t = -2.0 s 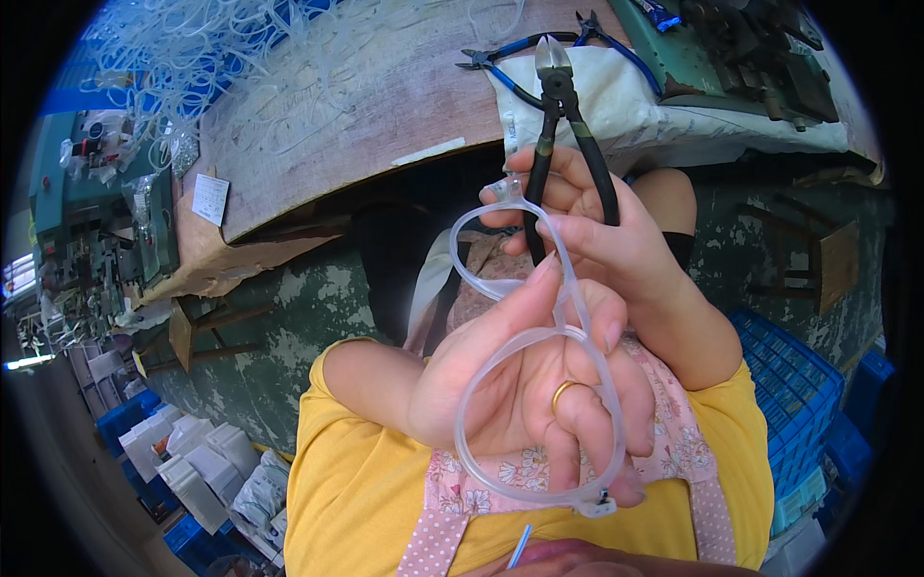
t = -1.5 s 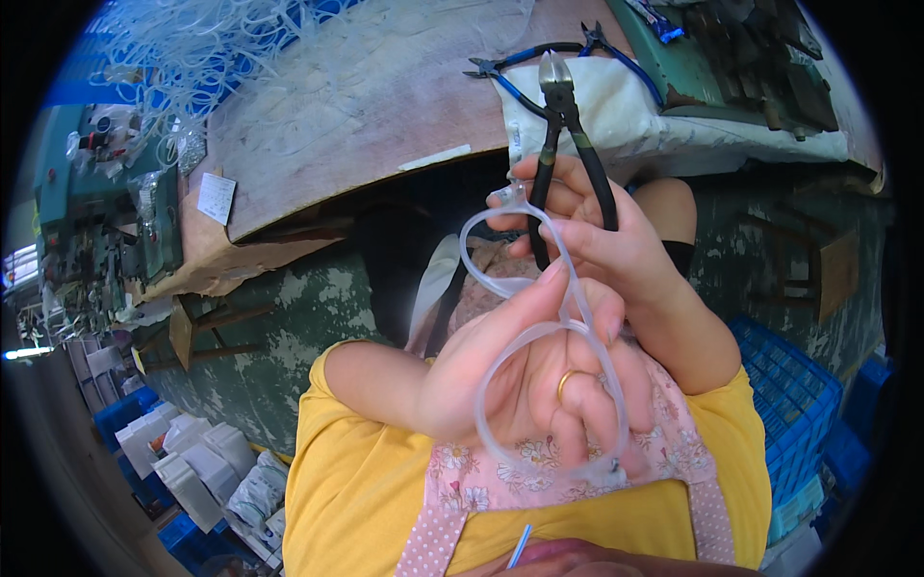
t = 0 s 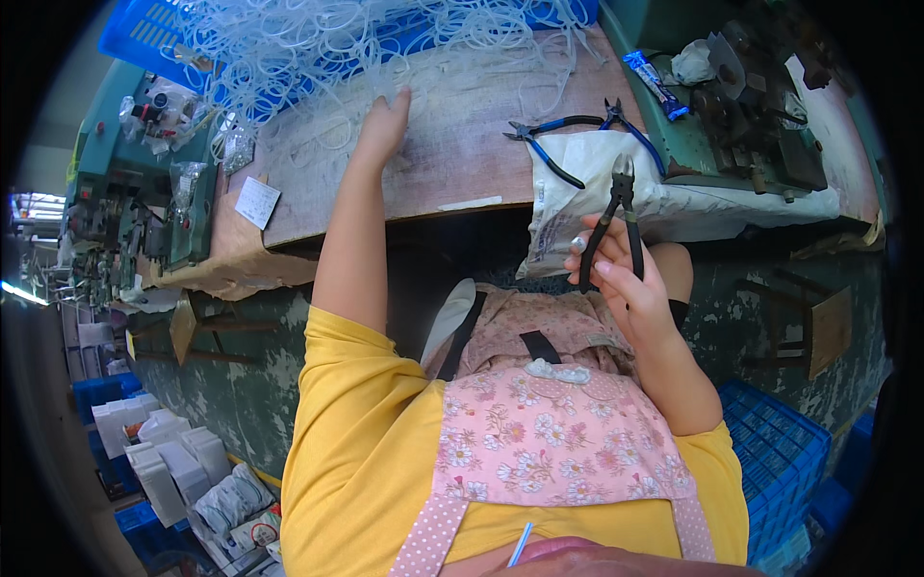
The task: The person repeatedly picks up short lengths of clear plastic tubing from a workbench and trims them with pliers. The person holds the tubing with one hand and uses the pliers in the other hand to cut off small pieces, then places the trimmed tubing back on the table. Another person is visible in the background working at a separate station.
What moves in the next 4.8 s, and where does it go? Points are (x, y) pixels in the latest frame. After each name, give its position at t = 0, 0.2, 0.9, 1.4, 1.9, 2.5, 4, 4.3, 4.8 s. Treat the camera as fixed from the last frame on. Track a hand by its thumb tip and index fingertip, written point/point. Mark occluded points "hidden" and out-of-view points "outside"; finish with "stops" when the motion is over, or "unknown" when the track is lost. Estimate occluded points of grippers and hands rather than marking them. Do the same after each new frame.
black-handled cutting pliers: (621, 199) (615, 198) (589, 195) (586, 198) (608, 178) (593, 163) (579, 222) (571, 187) (584, 206)
clear plastic eyeglass frame: hidden hidden (548, 363) (548, 359) (512, 236) (569, 311) (554, 258) (476, 329) (474, 387)
left hand: (410, 91)/(387, 105) (414, 109)/(385, 102) (554, 348)/(559, 338) (555, 342)/(563, 331) (460, 245)/(535, 213) (537, 272)/(603, 279) (565, 321)/(477, 189) (541, 356)/(450, 235) (534, 406)/(427, 286)
right hand: (600, 266)/(584, 219) (598, 266)/(582, 219) (578, 279)/(545, 234) (585, 284)/(546, 238) (576, 243)/(570, 193) (561, 241)/(545, 194) (526, 263)/(536, 217) (524, 280)/(519, 220) (530, 317)/(516, 243)

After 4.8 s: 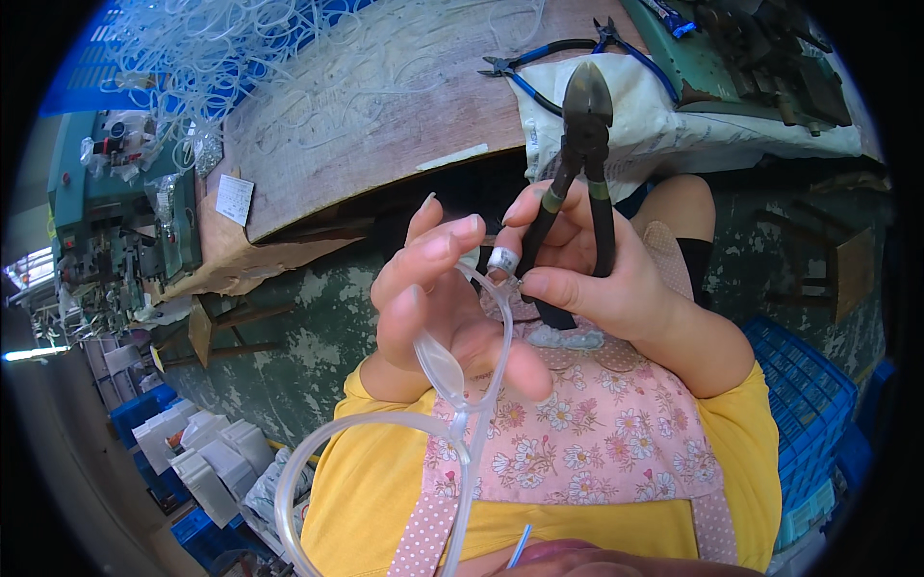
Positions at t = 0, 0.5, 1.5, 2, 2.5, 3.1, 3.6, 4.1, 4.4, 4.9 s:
black-handled cutting pliers: (585, 149) (549, 272) (496, 303) (506, 300) (508, 300) (593, 188) (558, 152) (561, 153) (530, 168) (495, 282)
clear plastic eyeglass frame: (462, 404) (320, 179) (387, 312) (393, 323) (400, 341) (323, 273) (523, 382) (529, 398) (380, 269) (319, 189)
left hand: (542, 408)/(372, 301) (259, 240)/(324, 143) (298, 350)/(416, 278) (299, 340)/(449, 284) (317, 364)/(446, 286) (364, 338)/(335, 187) (569, 362)/(492, 347) (567, 379)/(483, 374) (413, 290)/(400, 234) (320, 229)/(332, 206)
right hand: (528, 301)/(500, 208) (564, 353)/(522, 218) (561, 330)/(485, 291) (572, 335)/(491, 291) (575, 327)/(495, 293) (581, 285)/(549, 147) (611, 275)/(501, 181) (621, 279)/(504, 189) (569, 272)/(508, 195) (555, 332)/(497, 284)

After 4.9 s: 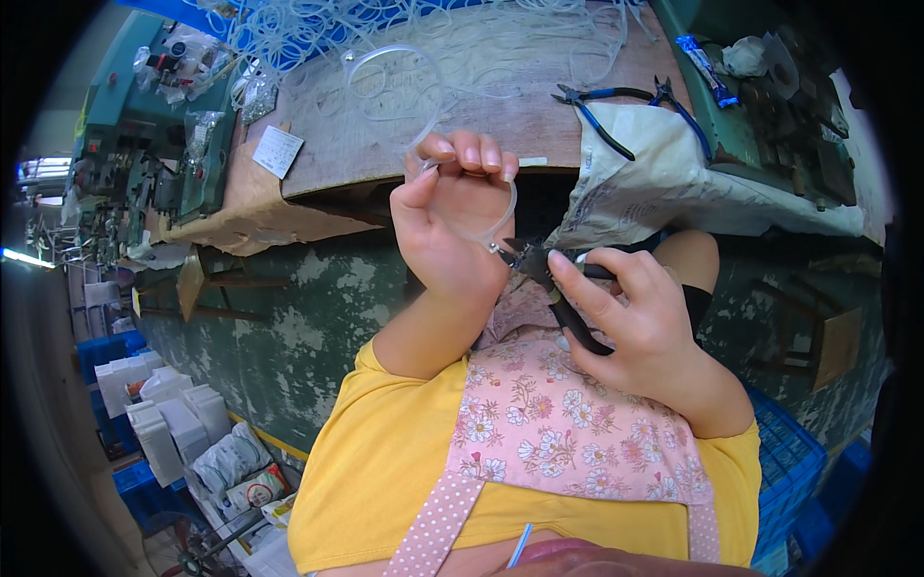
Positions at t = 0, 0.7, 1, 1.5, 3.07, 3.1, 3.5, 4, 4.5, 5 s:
black-handled cutting pliers: (549, 270) (554, 277) (636, 241) (541, 253) (578, 266) (578, 269) (616, 244) (556, 257) (552, 260) (582, 238)
clear plastic eyeglass frame: (430, 141) (529, 154) (464, 185) (421, 143) hidden hidden hidden hidden hidden hidden
clear plastic eyeglass frame: hidden hidden hidden hidden hidden hidden (443, 72) (440, 149) (438, 154) (473, 145)
left hand: (419, 177)/(436, 160) (448, 163)/(498, 112) (511, 215)/(433, 134) (402, 177)/(408, 107) (465, 104)/(482, 81) (458, 95)/(476, 75) (443, 59)/(444, 36) (338, 147)/(456, 74) (325, 163)/(445, 72) (381, 112)/(509, 77)
right hand: (585, 328)/(560, 266) (597, 332)/(560, 264) (693, 372)/(614, 230) (582, 308)/(549, 247) (598, 322)/(589, 254) (596, 325)/(584, 259) (604, 309)/(608, 220) (593, 314)/(563, 252) (593, 307)/(560, 256) (613, 283)/(588, 229)

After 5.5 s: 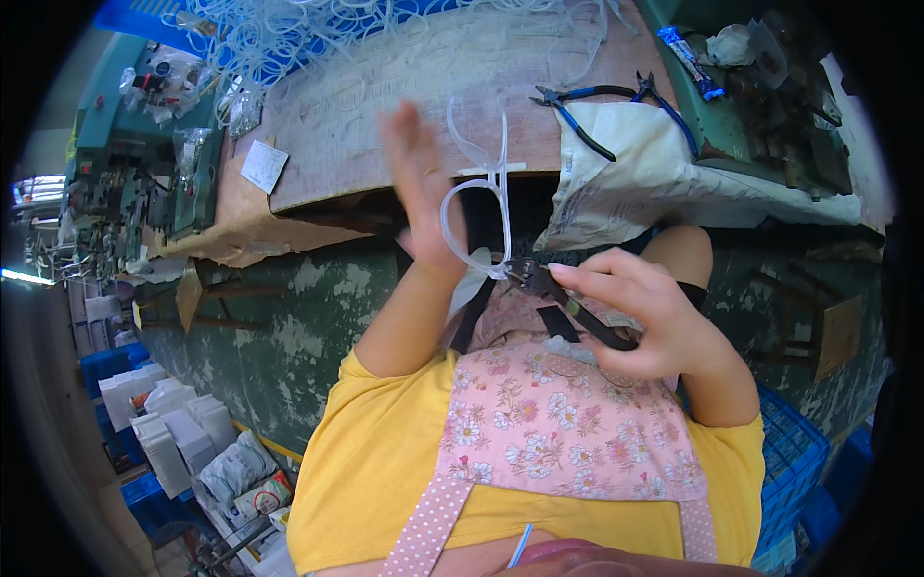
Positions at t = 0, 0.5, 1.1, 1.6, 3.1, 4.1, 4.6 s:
black-handled cutting pliers: (549, 284) (536, 266) (558, 269) (551, 278) (531, 270) (537, 268) (591, 219)
clear plastic eyeglass frame: (492, 176) (401, 171) (531, 212) (384, 119) hidden hidden hidden
clear plastic eyeglass frame: hidden hidden hidden hidden (421, 168) (503, 171) (442, 184)
left hand: (435, 253)/(389, 106) (338, 181)/(399, 106) (511, 224)/(508, 173) (396, 138)/(393, 112) (320, 158)/(441, 88) (417, 98)/(560, 116) (459, 194)/(440, 122)
right hand: (593, 343)/(556, 274) (574, 317)/(543, 256) (584, 319)/(570, 259) (573, 330)/(552, 261) (581, 302)/(543, 260) (601, 285)/(548, 263) (621, 323)/(574, 210)

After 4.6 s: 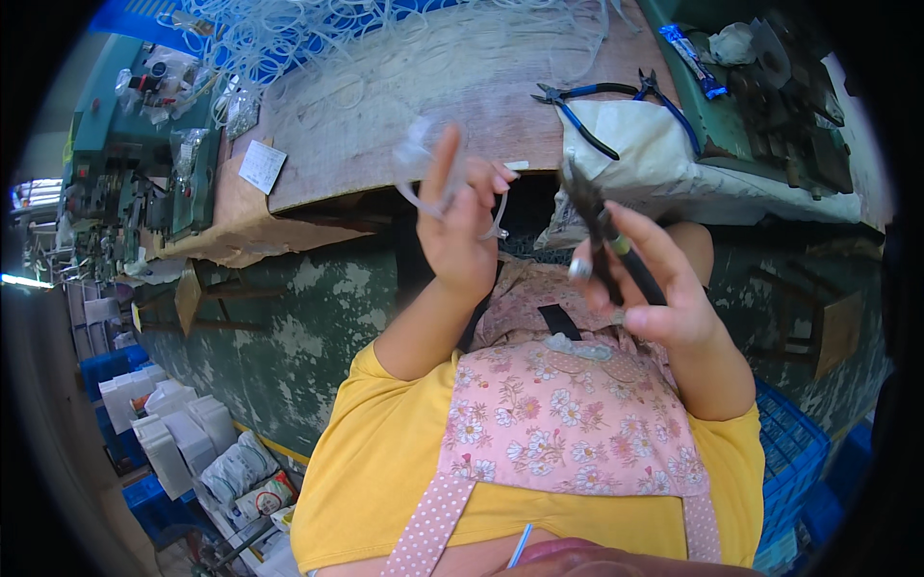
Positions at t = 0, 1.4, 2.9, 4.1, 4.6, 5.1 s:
black-handled cutting pliers: (598, 221) (598, 271) (560, 263) (555, 271) (554, 275) (567, 253)
clear plastic eyeglass frame: hidden (335, 108) (480, 149) (483, 179) hidden hidden
left hand: (463, 195)/(442, 121) (339, 108)/(324, 82) (451, 184)/(504, 96) (464, 161)/(500, 126) (459, 53)/(449, 30) (430, 109)/(434, 90)
right hand: (628, 325)/(580, 211) (591, 330)/(593, 231) (598, 311)/(566, 252) (586, 337)/(564, 264) (579, 343)/(560, 263) (583, 317)/(569, 221)

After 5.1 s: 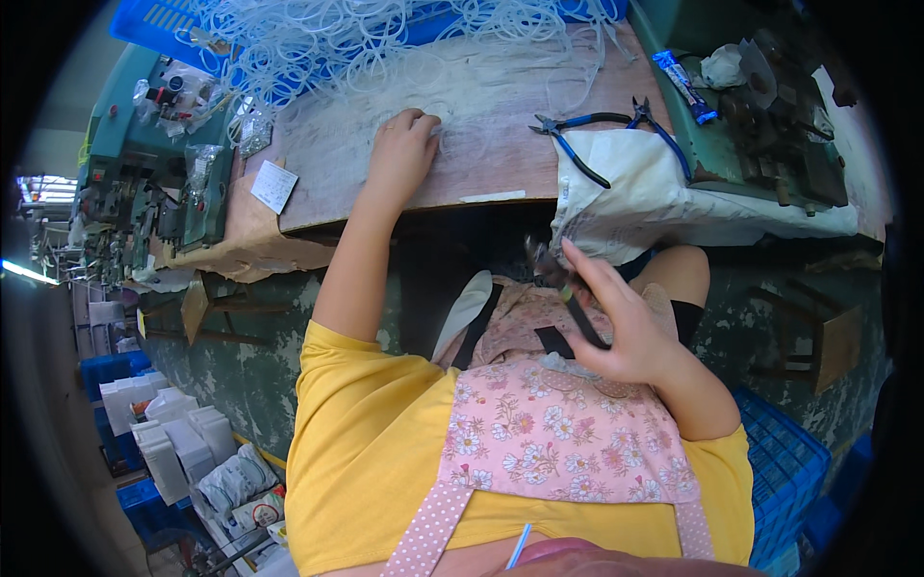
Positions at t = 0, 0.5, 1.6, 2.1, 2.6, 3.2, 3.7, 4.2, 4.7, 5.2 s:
black-handled cutting pliers: (557, 278) (472, 200) (532, 266) (523, 288) (519, 287) (546, 271) (519, 292) (522, 285) (540, 288) (590, 248)
clear plastic eyeglass frame: (440, 140) (436, 144) (525, 200) (413, 189) (412, 190) (445, 180) (420, 190) (497, 183) (506, 178) (436, 184)
left hand: (435, 138)/(438, 120) (430, 148)/(419, 122) (498, 186)/(526, 176) (382, 214)/(410, 195) (388, 220)/(410, 201) (412, 193)/(437, 182) (390, 225)/(420, 206) (431, 177)/(489, 172) (433, 183)/(495, 170) (380, 240)/(418, 175)
right hand: (573, 338)/(559, 248) (486, 227)/(471, 185) (540, 273)/(527, 230) (554, 338)/(524, 279) (563, 326)/(520, 281) (570, 320)/(547, 260) (564, 341)/(522, 288) (558, 339)/(527, 276) (561, 355)/(541, 268) (573, 345)/(568, 219)

